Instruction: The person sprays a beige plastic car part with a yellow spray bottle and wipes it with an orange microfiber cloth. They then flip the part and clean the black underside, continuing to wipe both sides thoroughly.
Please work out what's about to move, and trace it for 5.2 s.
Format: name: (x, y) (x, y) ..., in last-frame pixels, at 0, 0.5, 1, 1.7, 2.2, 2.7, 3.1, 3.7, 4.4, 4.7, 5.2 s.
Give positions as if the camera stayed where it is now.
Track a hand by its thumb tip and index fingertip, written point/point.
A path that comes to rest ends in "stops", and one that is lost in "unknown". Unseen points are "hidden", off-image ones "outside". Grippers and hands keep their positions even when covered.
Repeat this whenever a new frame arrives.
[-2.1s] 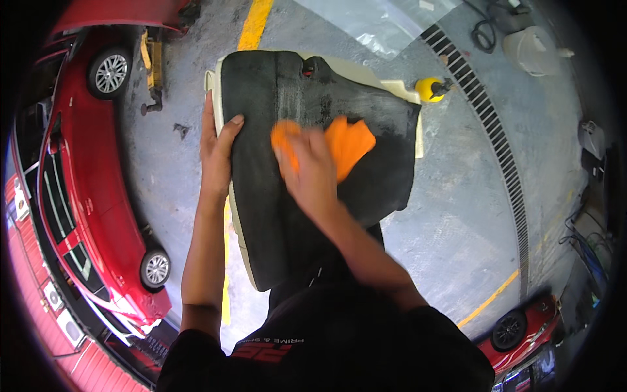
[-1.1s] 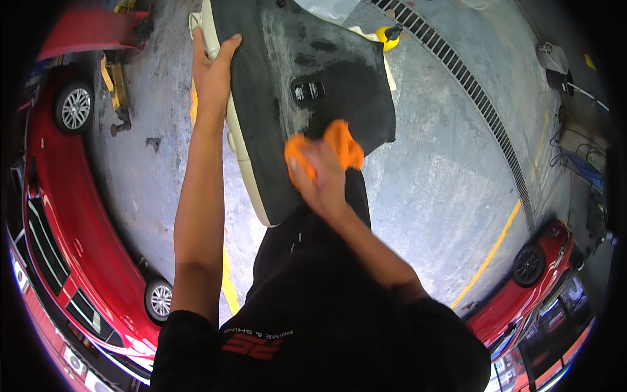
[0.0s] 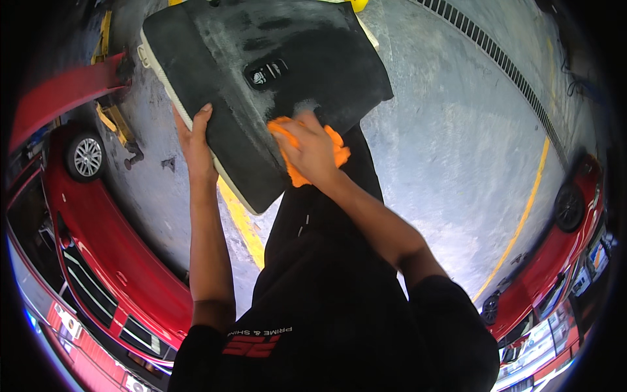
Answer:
beige and black car panel: (265, 86) (262, 87) (269, 84) (251, 93) (242, 87) (255, 77) (270, 81) (277, 84) (287, 84) (285, 84) (280, 83)
orange microfiber cloth: (306, 149) (331, 186) (320, 108) (318, 75) (287, 71) (315, 99) (305, 126) (328, 128) (377, 108) (298, 166) (343, 127)
left hand: (204, 104)/(192, 89) (202, 102)/(193, 87) (202, 110)/(194, 94) (216, 107)/(188, 93) (223, 107)/(186, 99) (215, 115)/(189, 100) (204, 119)/(198, 104) (193, 124)/(199, 114) (195, 123)/(203, 118) (191, 123)/(198, 117) (191, 125)/(200, 116)
right hand: (276, 136)/(279, 126) (310, 186)/(311, 177) (286, 102)/(284, 86) (309, 78)/(287, 61) (293, 77)/(276, 64) (293, 114)/(297, 89) (284, 136)/(283, 113) (303, 133)/(310, 117) (377, 108)/(385, 106) (303, 164)/(318, 152) (320, 127)/(332, 112)

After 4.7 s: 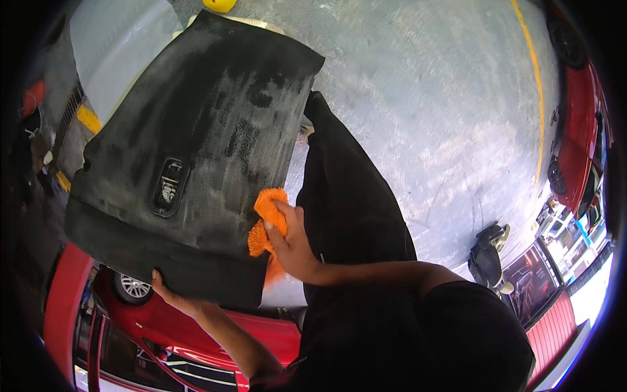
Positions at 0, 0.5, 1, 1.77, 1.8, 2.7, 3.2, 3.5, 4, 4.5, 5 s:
beige and black car panel: (196, 162) (191, 166) (189, 172) (179, 174) (180, 171) (190, 157) (193, 158) (170, 168) (128, 191) (143, 181) (135, 188)
orange microfiber cloth: (267, 225) (284, 148) (285, 177) (185, 63) (204, 49) (158, 71) (137, 128) (173, 62) (146, 124) (186, 73) (190, 65)
left hand: (153, 275)/(158, 254) (154, 277)/(159, 254) (162, 277)/(165, 256) (180, 286)/(169, 270) (180, 285)/(170, 269) (138, 271)/(137, 283) (143, 275)/(143, 280) (140, 268)/(138, 272) (118, 247)/(111, 247) (126, 252)/(115, 248) (121, 247)/(111, 245)
right hand: (269, 221)/(278, 194) (262, 167)/(260, 143) (271, 209)/(265, 189) (171, 100)/(159, 86) (186, 79)/(176, 66) (140, 107)/(141, 97) (116, 183)/(107, 165) (168, 92)/(164, 79) (147, 148)/(128, 142) (172, 90)/(174, 79) (169, 79)/(176, 68)

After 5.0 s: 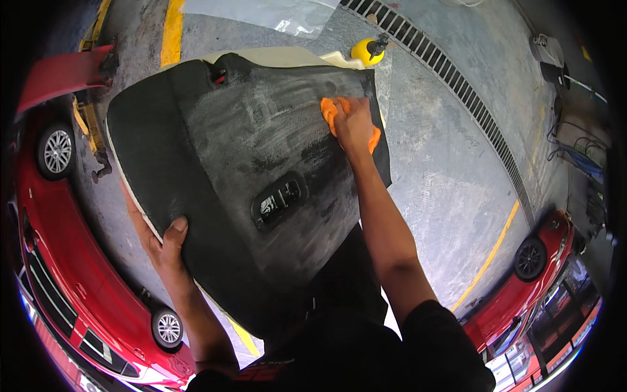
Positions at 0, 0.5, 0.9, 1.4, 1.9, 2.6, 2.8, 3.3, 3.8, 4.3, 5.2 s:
beige and black car panel: (247, 176) (238, 181) (242, 173) (240, 182) (243, 183) (259, 180) (255, 182) (262, 181) (260, 183) (261, 175) (261, 177)
orange microfiber cloth: (348, 120) (307, 169) (363, 145) (325, 166) (343, 161) (356, 169) (329, 211) (339, 220) (346, 210) (360, 181) (357, 183)
left hand: (181, 220)/(132, 175) (178, 220)/(131, 174) (176, 219)/(132, 181) (178, 223)/(130, 179) (177, 224)/(131, 181) (162, 217)/(135, 183) (163, 226)/(137, 189) (162, 224)/(136, 188) (158, 222)/(135, 190) (150, 232)/(131, 202) (159, 226)/(139, 195)
right hand: (325, 105)/(335, 103) (268, 146)/(280, 152) (340, 125)/(344, 132) (305, 143)/(313, 150) (328, 156)/(336, 161) (330, 150)/(338, 157) (291, 213)/(303, 204) (319, 218)/(327, 211) (331, 205)/(340, 201) (342, 154)/(350, 154) (337, 168)/(344, 163)

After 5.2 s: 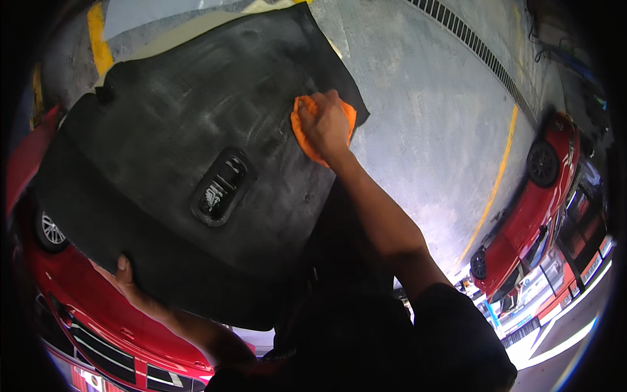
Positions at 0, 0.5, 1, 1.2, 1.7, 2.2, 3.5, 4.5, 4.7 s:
beige and black car panel: (201, 165) (198, 167) (207, 152) (210, 156) (213, 162) (207, 165) (215, 169) (210, 153) (209, 148)
orange microfiber cloth: (321, 125) (294, 116) (298, 108) (312, 70) (316, 45) (304, 31) (312, 37) (320, 59) (328, 81)
left hand: (117, 263)/(100, 239) (115, 266)/(102, 239) (114, 259)/(96, 260) (113, 267)/(107, 274) (126, 290)/(122, 288) (148, 304)/(125, 297) (130, 308)/(127, 299) (115, 266)/(113, 257) (112, 252)/(98, 247)
right hand: (291, 118)/(298, 109) (268, 96)/(273, 86) (278, 127)/(277, 100) (290, 59)/(296, 49) (302, 37)/(309, 32) (276, 21)/(280, 16) (298, 21)/(302, 18) (298, 53)/(308, 47) (316, 73)/(322, 66)

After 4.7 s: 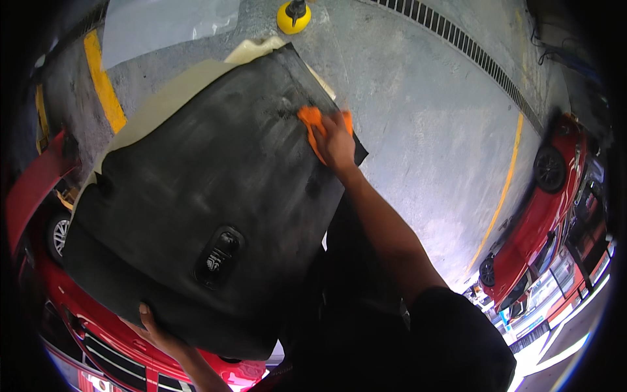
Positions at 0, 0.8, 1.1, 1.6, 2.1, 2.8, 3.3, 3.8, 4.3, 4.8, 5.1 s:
beige and black car panel: (211, 208) (208, 209) (208, 205) (211, 210) (215, 196) (213, 201) (214, 198) (213, 201) (211, 199) (218, 198) (216, 195)
orange microfiber cloth: (323, 129) (328, 118) (317, 96) (331, 165) (332, 168) (332, 200) (323, 196) (332, 167) (337, 156) (318, 171) (343, 149)
left hand: (136, 304)/(122, 293) (143, 315)/(137, 304) (141, 319)/(139, 305) (143, 316)/(141, 304) (136, 317)/(129, 303) (131, 314)/(124, 297) (130, 313)/(126, 296) (129, 313)/(122, 298) (136, 316)/(120, 301) (129, 314)/(119, 303) (126, 325)/(119, 311)
right hand: (311, 121)/(317, 113) (317, 108)/(325, 102) (293, 77)/(300, 72) (316, 150)/(326, 144) (320, 157)/(328, 156) (319, 197)/(321, 190) (324, 186)/(325, 181) (330, 161)/(334, 157) (297, 151)/(301, 144) (309, 146)/(311, 141) (335, 121)/(339, 117)

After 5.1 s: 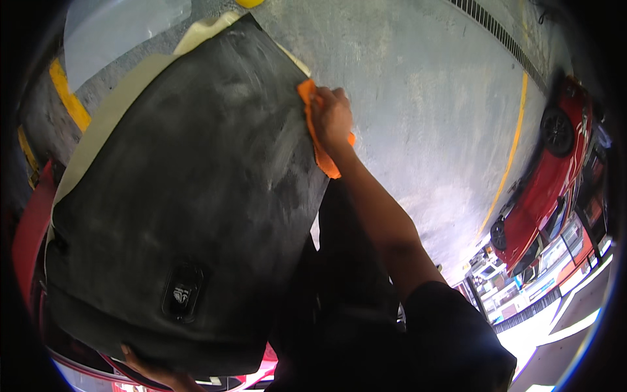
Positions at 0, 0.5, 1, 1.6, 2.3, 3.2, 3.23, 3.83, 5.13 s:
beige and black car panel: (188, 204) (186, 207) (186, 204) (187, 204) (188, 194) (190, 192) (190, 193) (187, 185) (177, 235)
orange microfiber cloth: (321, 127) (298, 89) (331, 128) (315, 178) (309, 102) (340, 141) (337, 138) (329, 138) (236, 305)
left hand: (127, 356)/(120, 342) (122, 353)/(124, 340) (120, 354)/(116, 338) (118, 350)/(115, 338) (114, 349)/(109, 330) (113, 348)/(104, 330) (112, 347)/(104, 329) (118, 357)/(110, 338) (155, 340)/(146, 320)
right hand: (307, 96)/(311, 89) (290, 75)/(303, 62) (315, 126)/(318, 111) (322, 162)/(330, 152) (308, 82)/(313, 81) (342, 132)/(345, 134) (343, 132)/(342, 133) (326, 117)/(322, 121) (249, 295)/(236, 287)

